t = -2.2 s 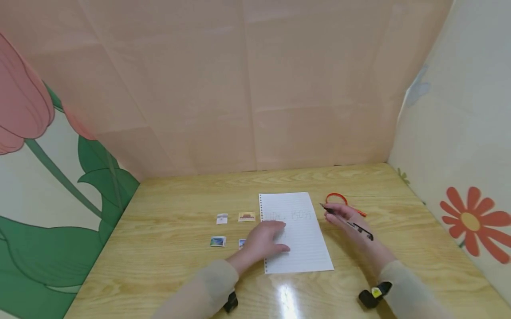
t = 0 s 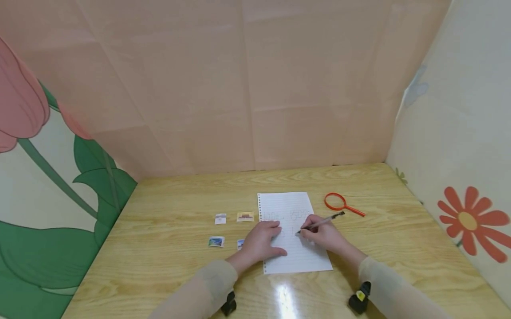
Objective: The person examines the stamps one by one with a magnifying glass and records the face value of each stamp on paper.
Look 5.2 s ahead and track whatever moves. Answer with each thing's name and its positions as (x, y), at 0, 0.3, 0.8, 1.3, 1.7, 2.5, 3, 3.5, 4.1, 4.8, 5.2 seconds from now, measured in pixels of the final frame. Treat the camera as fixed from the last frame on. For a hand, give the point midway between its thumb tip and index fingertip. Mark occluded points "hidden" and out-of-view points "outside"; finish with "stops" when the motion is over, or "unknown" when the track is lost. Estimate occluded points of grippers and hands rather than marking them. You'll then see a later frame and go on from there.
black pen: (320, 222) (321, 222) (320, 218) (324, 222) (324, 220) (327, 218) (329, 225) (328, 218) (332, 218) (332, 219) (336, 218)
right hand: (312, 232) (312, 231) (313, 226) (316, 231) (315, 227) (319, 224) (321, 233) (320, 225) (323, 225) (324, 225) (328, 224)

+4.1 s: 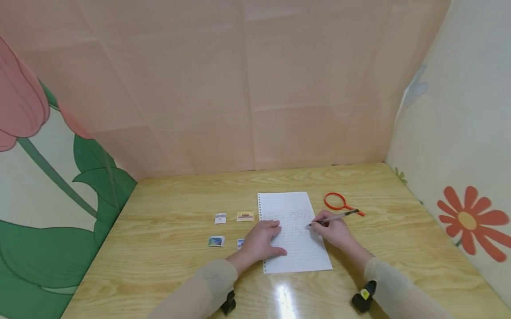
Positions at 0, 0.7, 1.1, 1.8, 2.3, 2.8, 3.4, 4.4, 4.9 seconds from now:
black pen: (332, 218) (332, 218) (336, 218) (338, 219) (335, 222) (337, 221) (342, 224) (350, 223) (352, 234)
right hand: (323, 225) (323, 224) (328, 224) (330, 225) (326, 229) (328, 227) (333, 231) (334, 221) (342, 221)

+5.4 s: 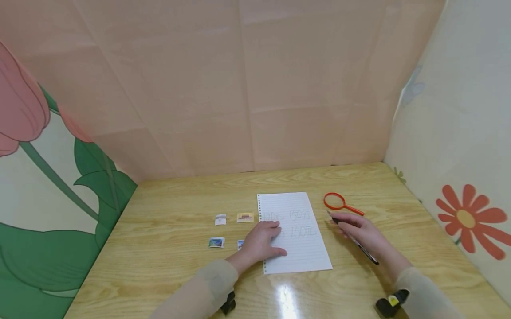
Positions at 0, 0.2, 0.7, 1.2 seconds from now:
black pen: (353, 237) (359, 238) (381, 227) hidden
right hand: (345, 219) (352, 218) (377, 208) unknown

